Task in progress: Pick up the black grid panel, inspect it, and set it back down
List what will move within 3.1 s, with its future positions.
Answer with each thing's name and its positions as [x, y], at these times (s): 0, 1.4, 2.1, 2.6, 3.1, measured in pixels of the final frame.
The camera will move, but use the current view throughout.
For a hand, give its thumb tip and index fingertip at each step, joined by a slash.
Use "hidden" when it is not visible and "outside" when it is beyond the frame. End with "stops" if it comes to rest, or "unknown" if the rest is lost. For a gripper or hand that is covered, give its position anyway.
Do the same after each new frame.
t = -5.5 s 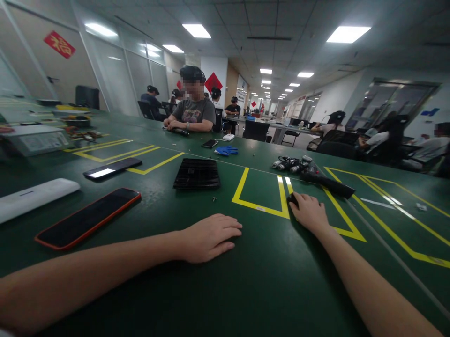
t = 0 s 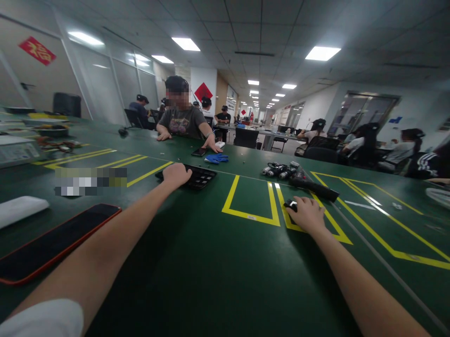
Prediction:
black grid panel: [191, 176] [191, 178] [191, 178] [193, 177] [252, 203]
left hand: [192, 171]/[186, 173] [197, 214]/[194, 216] [178, 165]/[180, 171] [189, 180]/[183, 179] [243, 202]/[242, 198]
right hand: [288, 206]/[292, 198] [290, 209]/[291, 201] [291, 208]/[291, 200] [293, 206]/[300, 199] [256, 215]/[255, 203]

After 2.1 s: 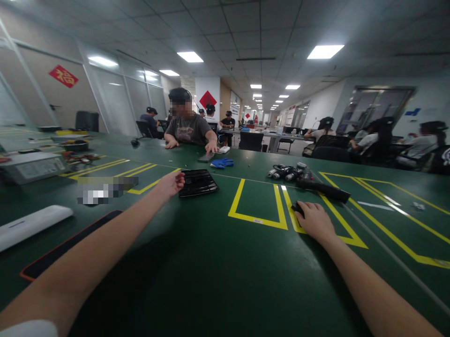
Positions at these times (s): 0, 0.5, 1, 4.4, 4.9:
black grid panel: [198, 183] [199, 182] [256, 205] [253, 211] [198, 187]
left hand: [184, 171]/[186, 177] [195, 186]/[189, 184] [247, 205]/[246, 201] [240, 212]/[239, 201] [194, 188]/[185, 190]
right hand: [296, 210]/[297, 202] [299, 208]/[306, 200] [260, 217]/[259, 205] unknown

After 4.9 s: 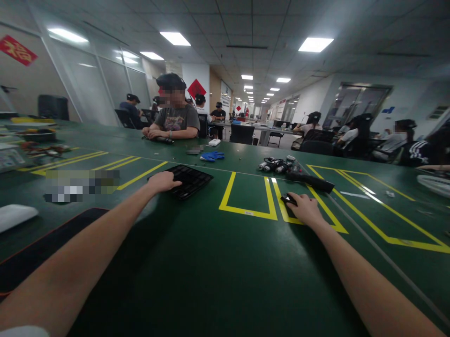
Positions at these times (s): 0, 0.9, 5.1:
black grid panel: [186, 181] [182, 183] [246, 213]
left hand: [182, 182]/[172, 184] [221, 288]/[241, 252] [235, 205]/[225, 215]
right hand: [288, 201]/[290, 193] [275, 197]/[278, 182] unknown

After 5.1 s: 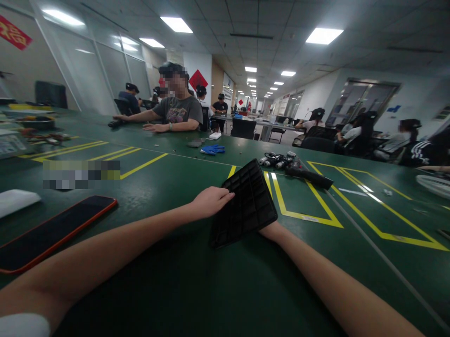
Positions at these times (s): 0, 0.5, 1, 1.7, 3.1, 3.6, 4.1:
black grid panel: [245, 203] [244, 204] [231, 187] [175, 170] [180, 174] [182, 175] [246, 196]
small black handheld device: hidden hidden hidden [302, 201] [302, 201] [290, 195] hidden
left hand: [234, 196]/[224, 206] [231, 198]/[229, 193] [217, 191]/[212, 184] [192, 170]/[196, 165] [198, 167]/[200, 168] [186, 178]/[175, 177] [237, 201]/[235, 192]

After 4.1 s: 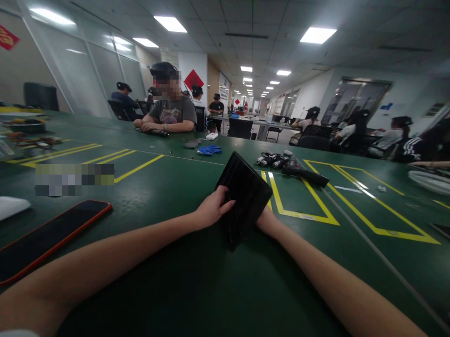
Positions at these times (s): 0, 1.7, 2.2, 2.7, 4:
black grid panel: [243, 197] hidden [246, 207] hidden [166, 175]
left hand: [233, 202]/[231, 193] [228, 203]/[226, 203] [230, 200]/[223, 208] [220, 191]/[220, 194] [187, 183]/[197, 178]

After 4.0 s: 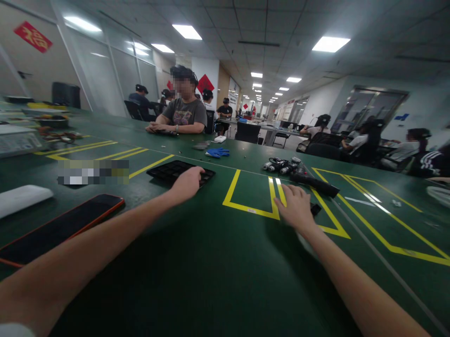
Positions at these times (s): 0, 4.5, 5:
black grid panel: [180, 174] [257, 209] [242, 193]
left hand: [199, 184]/[208, 179] [241, 200]/[233, 210] [236, 201]/[235, 198]
right hand: [275, 199]/[281, 186] [251, 216]/[246, 198] unknown

